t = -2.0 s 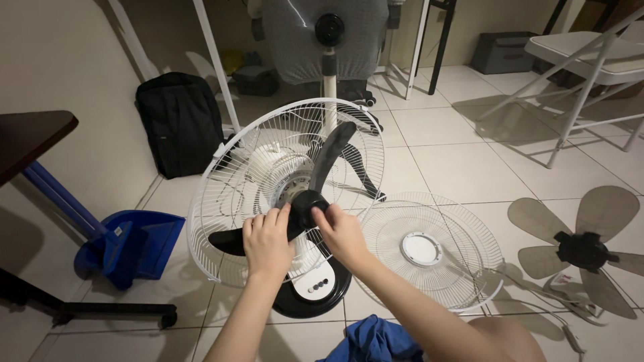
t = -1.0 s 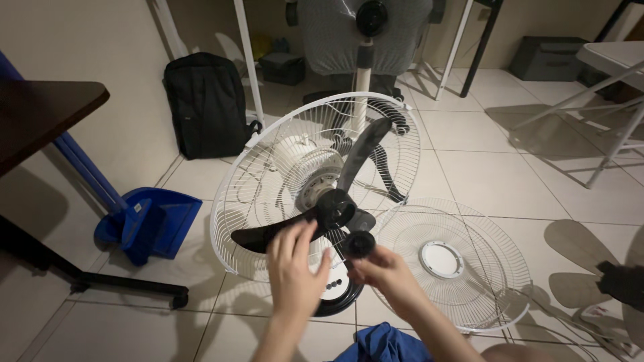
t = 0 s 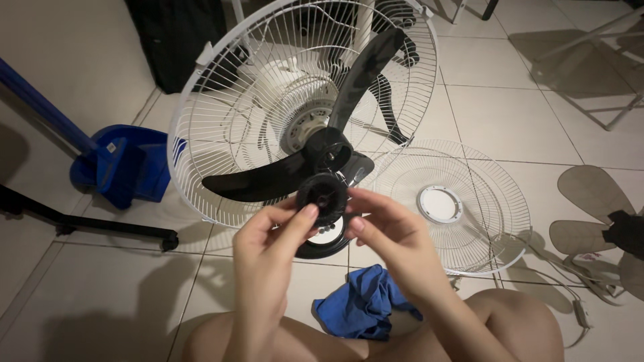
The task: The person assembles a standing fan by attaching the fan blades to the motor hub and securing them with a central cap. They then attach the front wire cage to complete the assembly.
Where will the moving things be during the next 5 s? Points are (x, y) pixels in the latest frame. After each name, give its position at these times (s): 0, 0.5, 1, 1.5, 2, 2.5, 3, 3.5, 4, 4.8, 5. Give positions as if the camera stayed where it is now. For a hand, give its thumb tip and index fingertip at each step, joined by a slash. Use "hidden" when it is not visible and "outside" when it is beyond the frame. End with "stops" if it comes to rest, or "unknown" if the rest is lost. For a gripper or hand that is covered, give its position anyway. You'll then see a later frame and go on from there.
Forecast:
round black blade cap: (322, 198) (310, 244) (331, 236) (337, 239) (425, 210) (425, 211) (416, 211) (417, 208) (416, 213) (411, 225) (410, 230)
left hand: (306, 213)/(307, 216) (292, 233)/(315, 246) (310, 234)/(324, 235) (334, 251)/(326, 228) (389, 219)/(385, 213) (405, 210)/(397, 205) (406, 212)/(398, 206) (366, 214)/(360, 205) (295, 217)/(290, 202) (241, 202)/(235, 172) (223, 204)/(217, 178)
right hand: (357, 223)/(350, 193) (325, 259)/(316, 219) (336, 246)/(335, 218) (353, 257)/(351, 237) (434, 209)/(434, 206) (434, 209)/(431, 210) (425, 224)/(421, 206) (414, 216)/(415, 195) (384, 206)/(378, 204) (375, 162)/(387, 122) (407, 109)/(451, 56)

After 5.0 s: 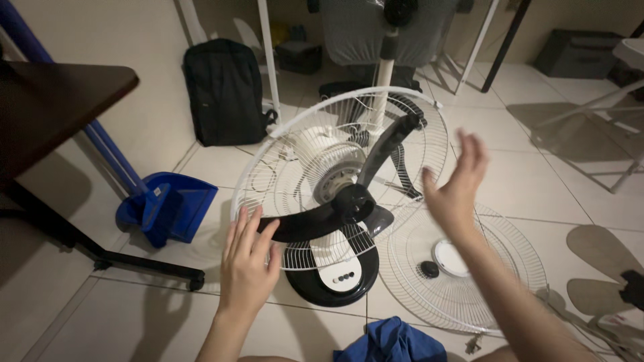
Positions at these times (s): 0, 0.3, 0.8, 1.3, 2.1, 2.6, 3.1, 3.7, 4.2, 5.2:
left hand: (274, 243)/(273, 221) (273, 238)/(239, 204) (261, 248)/(228, 223) (303, 241)/(290, 210) (317, 243)/(311, 207) (313, 247)/(304, 208) (317, 241)/(310, 204) (320, 244)/(317, 209) (323, 241)/(315, 200) (259, 227)/(243, 197)
right hand: (428, 170)/(462, 132) (437, 158)/(468, 121) (396, 270)/(391, 247) (347, 237)/(378, 198) (389, 209)/(368, 174) (367, 278)/(366, 263) (364, 231)/(372, 204) (377, 322)/(362, 295) (366, 222)/(368, 184) (390, 225)/(396, 193)

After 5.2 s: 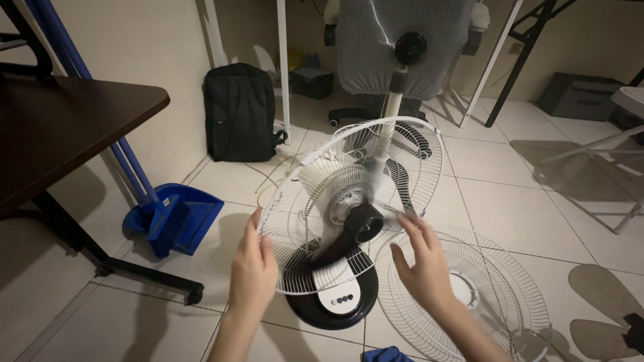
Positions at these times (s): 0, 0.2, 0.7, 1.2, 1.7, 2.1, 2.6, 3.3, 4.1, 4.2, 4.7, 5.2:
left hand: (268, 240)/(255, 211) (262, 247)/(258, 205) (265, 255)/(263, 210) (260, 256)/(256, 212) (259, 252)/(254, 207) stops
right hand: (394, 247)/(400, 216) (366, 247)/(386, 203) (368, 245)/(396, 208) (372, 254)/(383, 229) (354, 243)/(386, 198) (378, 347)/(377, 339) (384, 237)/(402, 202) (356, 330)/(356, 322) (354, 273)/(365, 231) (361, 266)/(367, 231) (400, 230)/(381, 209) (376, 322)/(375, 314)

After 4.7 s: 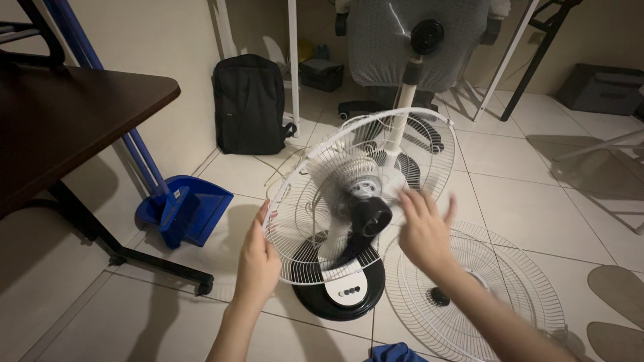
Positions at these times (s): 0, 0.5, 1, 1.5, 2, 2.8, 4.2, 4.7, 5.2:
white fan body with rear wire cage and black base: (356, 196) (359, 197) (360, 196) (365, 201) (365, 203) (351, 211) (337, 204) (324, 205) (318, 203)
left hand: (265, 242)/(264, 200) (267, 243)/(264, 202) (272, 275)/(260, 233) (276, 245)/(271, 222) (288, 257)/(282, 229) (291, 226)/(278, 202) (294, 220)/(286, 203) (288, 222)/(283, 201) (289, 224)/(284, 200)
right hand: (412, 223)/(394, 202) (386, 315)/(385, 307) (350, 310)/(374, 280) (326, 298)/(362, 272) (328, 302)/(351, 265) (404, 257)/(414, 236) (357, 243)/(363, 219) (355, 239)/(378, 213) (357, 236)/(366, 204)

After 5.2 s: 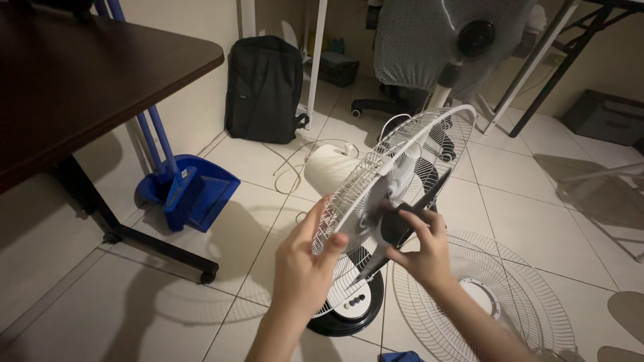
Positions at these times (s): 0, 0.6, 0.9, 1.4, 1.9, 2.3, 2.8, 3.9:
left hand: (345, 231)/(324, 199) (341, 234)/(323, 201) (340, 231)/(320, 199) (340, 239)/(323, 201) (338, 232)/(319, 200) (330, 228)/(316, 203) stops
right hand: (388, 245)/(404, 211) (406, 255)/(436, 212) (388, 248)/(396, 223) (419, 210)/(413, 223) (386, 251)/(398, 211) (412, 205)/(402, 239) (405, 256)/(390, 231) (405, 253)/(401, 226)

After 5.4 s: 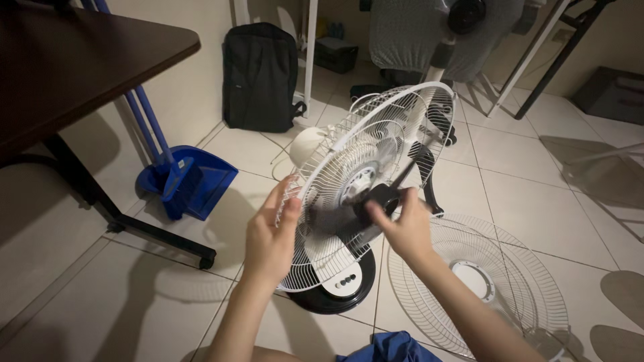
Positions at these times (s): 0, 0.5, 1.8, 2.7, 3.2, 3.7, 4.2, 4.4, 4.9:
white fan body with rear wire cage and black base: (357, 184) (360, 187) (364, 187) (367, 181) (361, 179) (357, 179) (347, 190) (350, 186) (352, 198)
left hand: (294, 197)/(291, 178) (294, 195)/(292, 176) (292, 194)/(292, 176) (295, 195)/(290, 177) (297, 194)/(292, 176) (281, 189)/(291, 174) (283, 224)/(291, 221) (303, 224)/(310, 223) (342, 220)/(346, 222)
right hand: (371, 208)/(396, 194) (381, 239)/(393, 212) (378, 226)/(385, 191) (380, 221)/(374, 202) (396, 192)/(372, 218) (396, 224)/(403, 212) (357, 241)/(395, 204) (351, 240)/(389, 208) (353, 244)/(371, 214)

